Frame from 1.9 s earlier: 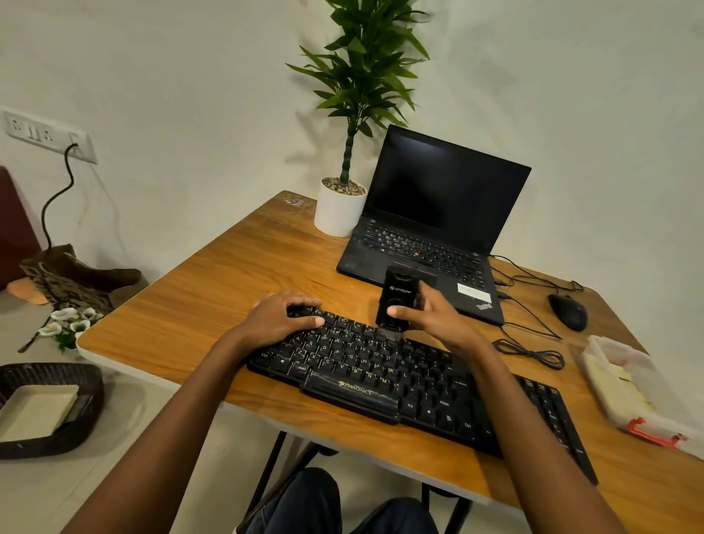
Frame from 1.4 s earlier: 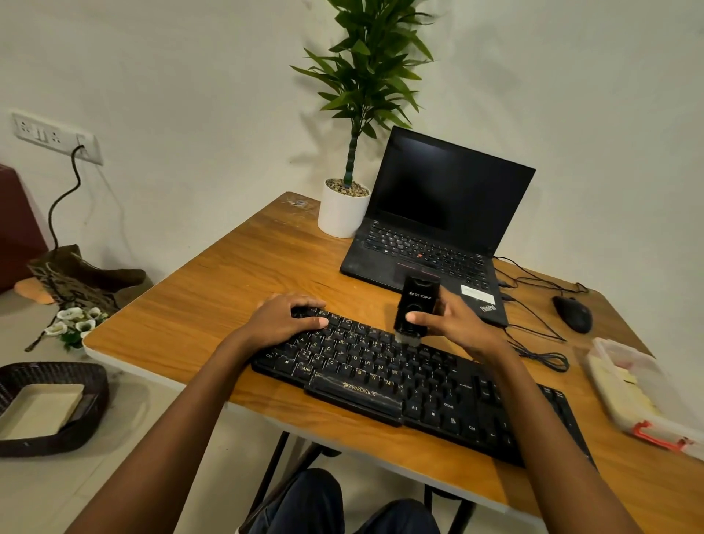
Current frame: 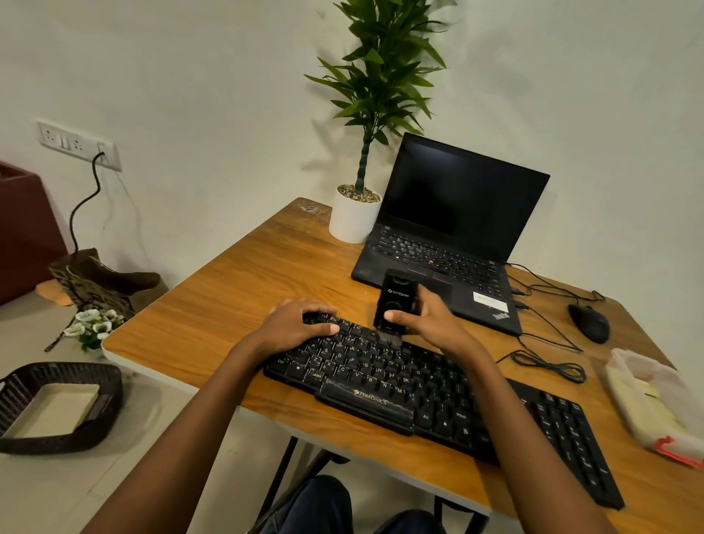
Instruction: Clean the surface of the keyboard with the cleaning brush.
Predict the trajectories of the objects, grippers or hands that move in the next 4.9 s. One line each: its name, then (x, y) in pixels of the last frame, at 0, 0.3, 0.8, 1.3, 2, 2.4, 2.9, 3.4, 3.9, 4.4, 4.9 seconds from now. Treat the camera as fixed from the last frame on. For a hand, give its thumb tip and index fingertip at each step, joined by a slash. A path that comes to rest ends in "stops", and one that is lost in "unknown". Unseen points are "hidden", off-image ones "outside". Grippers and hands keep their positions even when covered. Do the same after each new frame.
black cleaning brush: (396, 304) (401, 305) (383, 298) (423, 314) (413, 318) (422, 318) (426, 326) (417, 334) (418, 334) (418, 330) (405, 326)
left hand: (340, 326)/(339, 308) (339, 324)/(340, 308) (338, 324)/(338, 305) (343, 325)/(339, 307) (344, 319)/(337, 293) (391, 418)/(360, 364) stops
right hand: (385, 315)/(392, 285) (390, 315)/(395, 287) (372, 308)/(379, 279) (413, 324)/(415, 292) (400, 330)/(408, 298) (409, 333)/(419, 301) (411, 340)/(421, 308) (404, 351)/(412, 313) (406, 348)/(412, 312) (408, 344)/(410, 310) (393, 339)/(399, 304)

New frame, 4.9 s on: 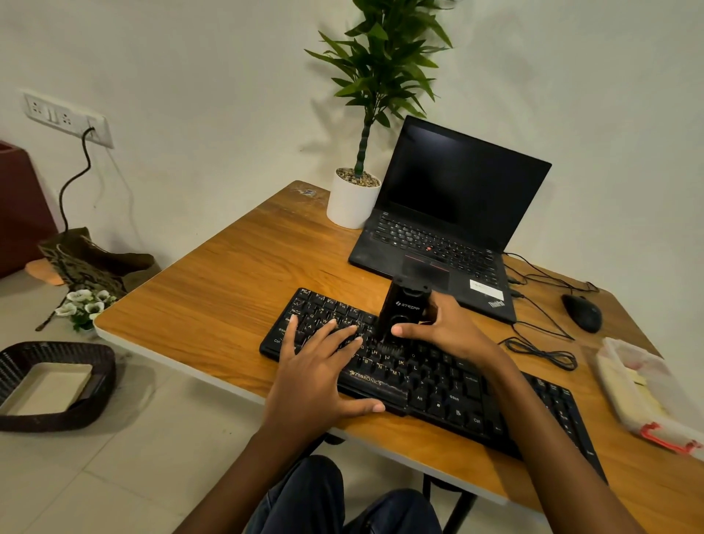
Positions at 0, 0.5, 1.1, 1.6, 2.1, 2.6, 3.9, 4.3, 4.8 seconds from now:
black cleaning brush: (403, 310) (397, 305) (393, 298) (391, 302) (399, 300) (397, 297) (392, 307) (388, 288) (377, 291)
left hand: (387, 397)/(355, 349) (388, 396)/(354, 351) (387, 395)/(355, 350) (387, 394)/(355, 350) (388, 395)/(356, 349) (387, 393)/(354, 351) (336, 391)/(300, 286) stops
right hand: (390, 323)/(397, 289) (385, 320)/(389, 286) (382, 314)/(385, 281) (380, 319)/(382, 285) (383, 314)/(395, 283) (380, 307)/(392, 281) (384, 311)/(389, 288) (370, 297)/(385, 269) (361, 299)/(377, 271)

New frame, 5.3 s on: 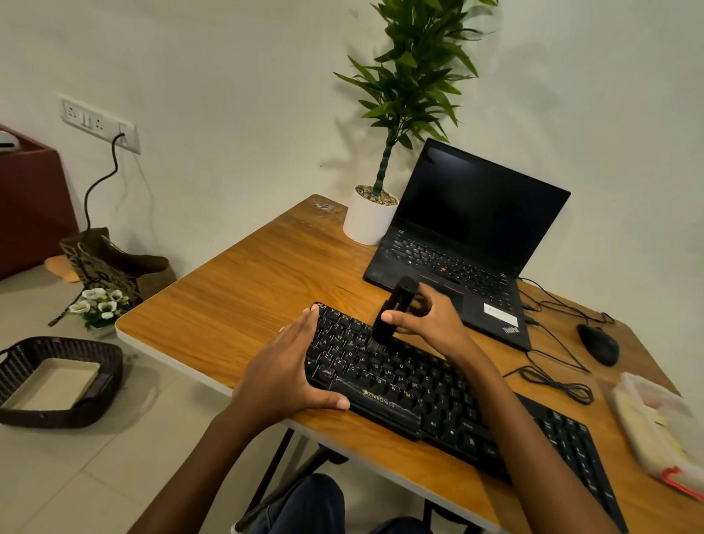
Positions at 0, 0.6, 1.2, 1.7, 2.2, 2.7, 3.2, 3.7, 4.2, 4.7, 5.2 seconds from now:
black cleaning brush: (393, 312) (410, 312) (404, 309) (390, 303) (384, 307) (374, 310) (371, 313) (383, 317) (389, 322) (407, 325) (385, 299)
right hand: (378, 316)/(392, 298) (398, 313)/(405, 294) (392, 313)/(400, 295) (377, 306)/(390, 286) (373, 309)/(382, 289) (363, 314)/(373, 292) (360, 320)/(366, 292) (369, 325)/(377, 298) (373, 327)/(385, 299) (395, 332)/(403, 308) (371, 298)/(385, 285)

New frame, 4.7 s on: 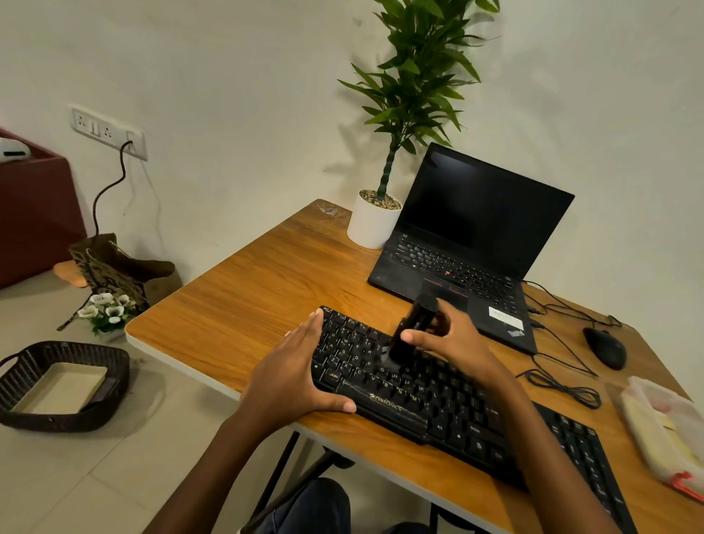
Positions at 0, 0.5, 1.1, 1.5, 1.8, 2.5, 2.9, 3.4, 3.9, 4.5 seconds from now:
black cleaning brush: (412, 329) (390, 303) (381, 293) (388, 299) (355, 285) (338, 281) (382, 295) (362, 291) (340, 282) (339, 284)
right hand: (401, 336)/(408, 312) (376, 302)/(390, 289) (364, 292)/(382, 278) (370, 297)/(388, 282) (338, 284)/(357, 266) (321, 278)/(342, 263) (361, 293)/(384, 278) (346, 289)/(365, 272) (321, 282)/(344, 262) (321, 285)/(341, 266)

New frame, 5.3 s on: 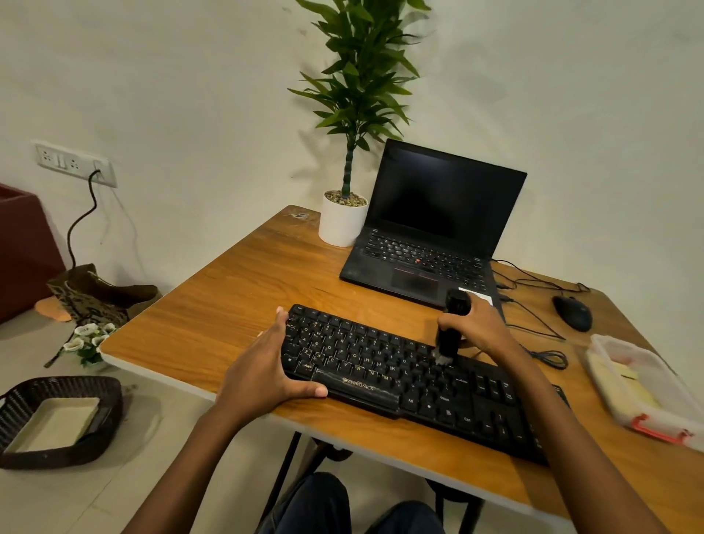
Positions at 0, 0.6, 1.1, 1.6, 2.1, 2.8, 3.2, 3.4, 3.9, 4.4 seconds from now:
black cleaning brush: (452, 324) (426, 300) (373, 296) (339, 288) (324, 267) (303, 280) stops
left hand: (333, 393)/(282, 300) (333, 394)/(282, 299) (331, 392)/(280, 300) (332, 392)/(281, 299) (332, 391)/(283, 300) (333, 388)/(266, 291) stops
right hand: (435, 322)/(445, 308) (414, 301)/(408, 284) (366, 301)/(357, 285) (329, 291)/(322, 277) (306, 269)/(310, 261) (285, 281)/(295, 273) stops

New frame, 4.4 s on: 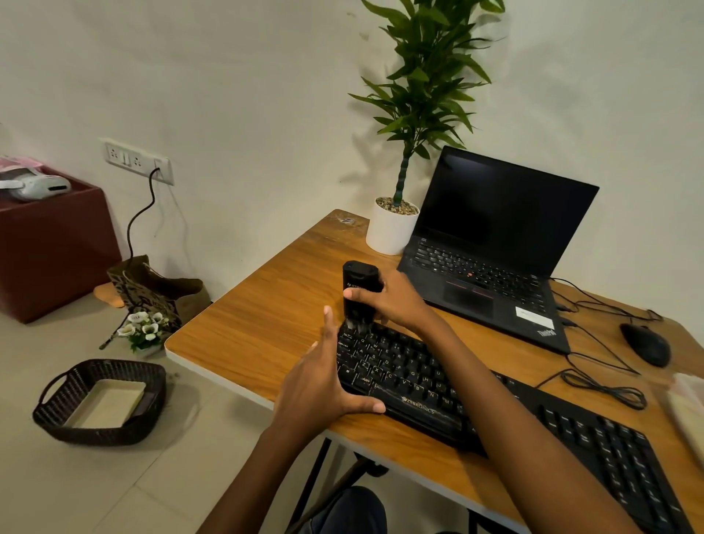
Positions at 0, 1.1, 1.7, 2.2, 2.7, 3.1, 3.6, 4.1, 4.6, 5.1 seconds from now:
black cleaning brush: (360, 293) (387, 301) (405, 313) (426, 322) (459, 335) (457, 300) (367, 299) (372, 299) (357, 310) (352, 308)
right hand: (345, 290)/(354, 286) (375, 301)/(381, 301) (391, 310)/(397, 310) (411, 317)/(417, 318) (446, 328)/(449, 329) (452, 286)/(454, 292) (350, 297)/(360, 294) (354, 296)/(365, 294) (344, 306)/(352, 302) (337, 303)/(346, 302)

